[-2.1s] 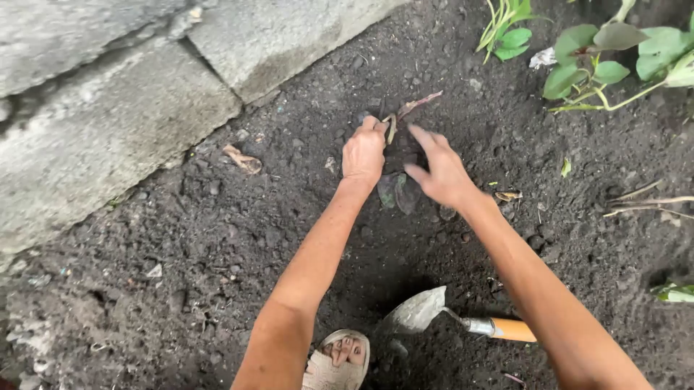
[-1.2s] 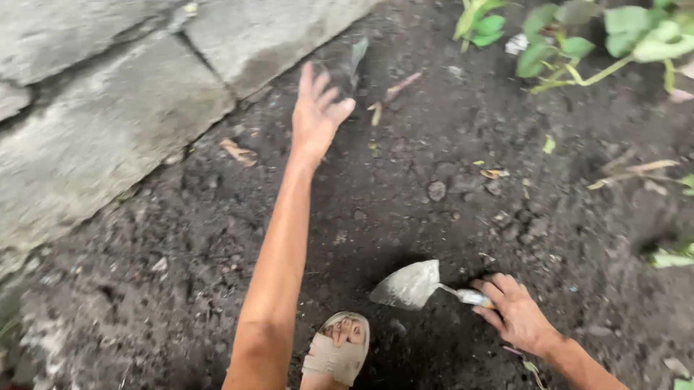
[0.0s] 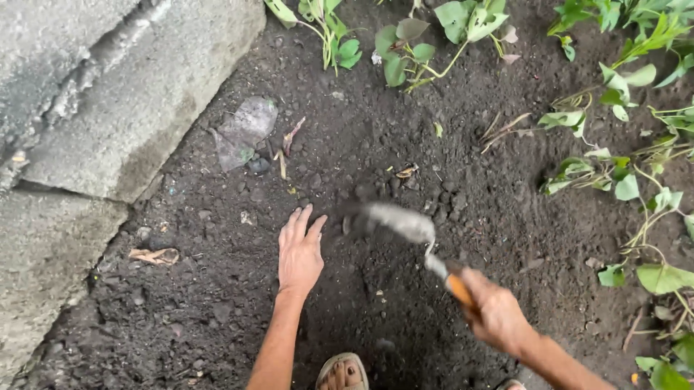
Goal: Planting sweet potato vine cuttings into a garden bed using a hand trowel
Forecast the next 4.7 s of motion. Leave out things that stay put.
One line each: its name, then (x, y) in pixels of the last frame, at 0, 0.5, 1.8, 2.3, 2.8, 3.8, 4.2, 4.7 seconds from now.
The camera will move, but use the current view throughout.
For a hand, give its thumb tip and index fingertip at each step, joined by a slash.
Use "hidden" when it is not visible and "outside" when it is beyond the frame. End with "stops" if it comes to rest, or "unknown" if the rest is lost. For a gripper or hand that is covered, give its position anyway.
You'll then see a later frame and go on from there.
hand trowel with orange handle: (425, 244) (496, 236) (467, 249) (463, 267) (463, 267) (407, 177) (452, 272) (458, 284)
left hand: (317, 235)/(323, 217) (318, 234)/(325, 216) (315, 234)/(324, 216) (311, 236)/(322, 216) (426, 258)/(442, 231) (365, 168)/(364, 167) (406, 263)/(414, 267) (424, 261)/(424, 252)
right hand: (474, 302)/(453, 275) (529, 309)/(515, 272) (490, 314)/(495, 285) outside unknown

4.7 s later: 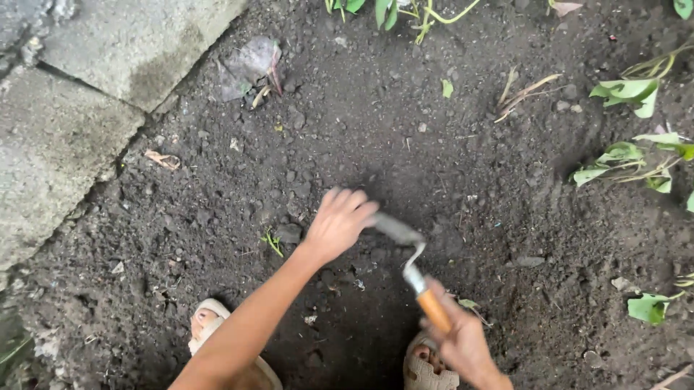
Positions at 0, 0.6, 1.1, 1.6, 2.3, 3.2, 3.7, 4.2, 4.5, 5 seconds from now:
hand trowel with orange handle: (414, 251) (449, 161) (423, 166) (388, 182) (382, 161) (431, 256) (424, 300) stops
bunch of sweet potato vine cuttings: outside outside outside outside outside outside outside outside outside (557, 275)
left hand: (374, 214)/(375, 206) (315, 179)/(312, 161) (341, 230)/(343, 214) (335, 228)/(334, 220) (351, 218)/(349, 197) (359, 159)/(363, 144) (548, 326)/(563, 310) (474, 326)/(504, 334) (462, 334)/(489, 327) (438, 343)/(471, 329)
right hand: (425, 313)/(431, 277) (498, 243)/(463, 185) (440, 230)/(443, 190) (428, 249)/(407, 211) (412, 226)/(400, 195) (479, 324)/(453, 277) (569, 357)/(586, 333) outside outside (587, 324)/(619, 282)

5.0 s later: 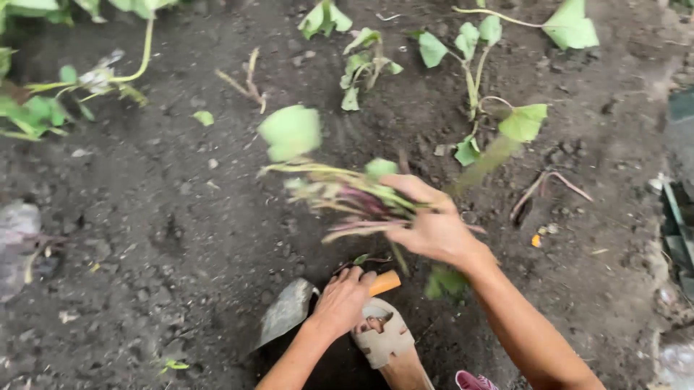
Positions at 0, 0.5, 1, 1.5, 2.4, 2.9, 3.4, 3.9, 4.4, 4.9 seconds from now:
bunch of sweet potato vine cuttings: (363, 200) (301, 210) (301, 210) (301, 210) (301, 210) (301, 210) (319, 214) (344, 201) (319, 204) (319, 204)
bent thin purple stem: (545, 179) (545, 179) (546, 169) (478, 177) (372, 184) (372, 184) hidden hidden hidden hidden
cutting with one holey green leaf: hidden (311, 183) (311, 183) (311, 183) (255, 185) (220, 205) (218, 228) (280, 194) (295, 192) (281, 219)
left hand: (355, 314)/(369, 280) (342, 277)/(347, 257) (375, 267)/(387, 249) (326, 269)/(345, 257) (259, 244)/(260, 230) (257, 238)/(258, 231) (262, 250)/(261, 247) (308, 205)/(302, 198) (305, 223)/(305, 216) (320, 244)/(295, 226)
right hand: (391, 226)/(380, 180) (505, 193)/(493, 167) (557, 195)/(555, 194) (488, 185)/(497, 185) (383, 180)/(386, 171) (334, 219)/(328, 195) (382, 192)/(377, 176) (377, 227)/(375, 211) (403, 208)/(398, 203) (324, 206)/(326, 194)

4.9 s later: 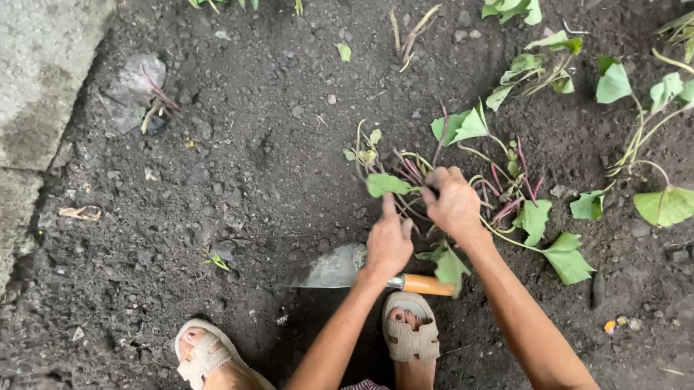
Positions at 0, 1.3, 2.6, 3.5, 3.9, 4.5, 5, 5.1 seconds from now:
purple cutting with tiny leaves: hidden (323, 154) (405, 189) (375, 155) (387, 164) (377, 173) (390, 168) (391, 166)
bare magenta stem cutting: hidden (414, 206) (409, 173) (419, 178) (419, 180) (412, 180) (411, 193) (412, 195)
left hand: (413, 227)/(394, 198) (341, 188)/(347, 178) (414, 219)/(408, 205) (385, 197)/(381, 186) (397, 206)/(392, 197) (395, 215)/(387, 206) (379, 222)/(376, 207) (382, 224)/(381, 208)
right hand: (422, 192)/(431, 181) (406, 212)/(405, 207) (408, 195)/(411, 191) (415, 193)/(411, 191) (416, 190)/(414, 188) (403, 195)/(404, 179) (444, 177)/(436, 172) (442, 174)/(436, 171)

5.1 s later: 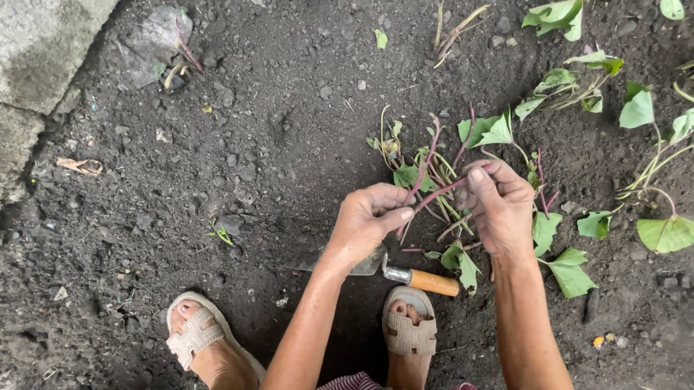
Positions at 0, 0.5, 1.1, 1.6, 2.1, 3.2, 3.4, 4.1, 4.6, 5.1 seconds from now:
cutting with one holey green leaf: (410, 178) (410, 178) (511, 151) (527, 129) stops
purple cutting with tiny leaves: (429, 158) (413, 187) (338, 145) (365, 142) (347, 141) (380, 147) (380, 146) (283, 93) (284, 93) (282, 101)
bare magenta stem cutting: (445, 190) (418, 173) (346, 150) (374, 150) (358, 152) (391, 157) (389, 159) (295, 109) hidden hidden
long brownish cutting with pale leaves: hidden hidden hidden hidden hidden (438, 140) (399, 121) outside (167, 11) (191, 30)
left hand: (412, 215)/(411, 199) (411, 213)/(414, 198) (363, 179)/(366, 168) (389, 183)/(394, 174) (374, 184)/(378, 176) (398, 194)/(399, 184) (391, 195)/(391, 182) (304, 134)/(301, 126) (291, 121)/(290, 123) (280, 137)/(266, 96)
right hand: (477, 173)/(470, 170) (425, 146)/(421, 141) (501, 161)/(506, 155) (443, 199)/(444, 190) (456, 194)/(460, 190) (411, 171)/(418, 174) (397, 168)/(406, 167) (288, 120)/(291, 102) (279, 111)/(294, 108) (282, 118)/(291, 110)

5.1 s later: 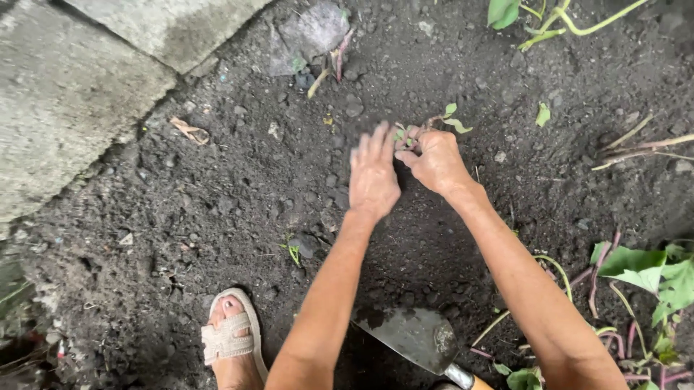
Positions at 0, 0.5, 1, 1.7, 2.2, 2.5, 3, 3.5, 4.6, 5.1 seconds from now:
long brownish cutting with pale leaves: (435, 120) (427, 142) (469, 147) (463, 208) (472, 158) (474, 168) (461, 153) stops
left hand: (389, 176)/(394, 132) (408, 172)/(400, 147) (410, 162)/(397, 155) (398, 182)/(397, 152) (396, 184)/(395, 151) (383, 180)/(377, 152) (387, 173)/(383, 168) (389, 174)/(383, 165) (393, 171)/(380, 148) (398, 175)/(388, 156)
right hand: (397, 156)/(408, 149) (400, 165)/(409, 157) (437, 139)/(440, 119) (409, 191)/(418, 164) (408, 180)/(415, 159) (413, 175)/(416, 148) (399, 172)/(411, 168) (428, 132)/(429, 105) (409, 174)/(414, 152) (400, 167)/(406, 162)

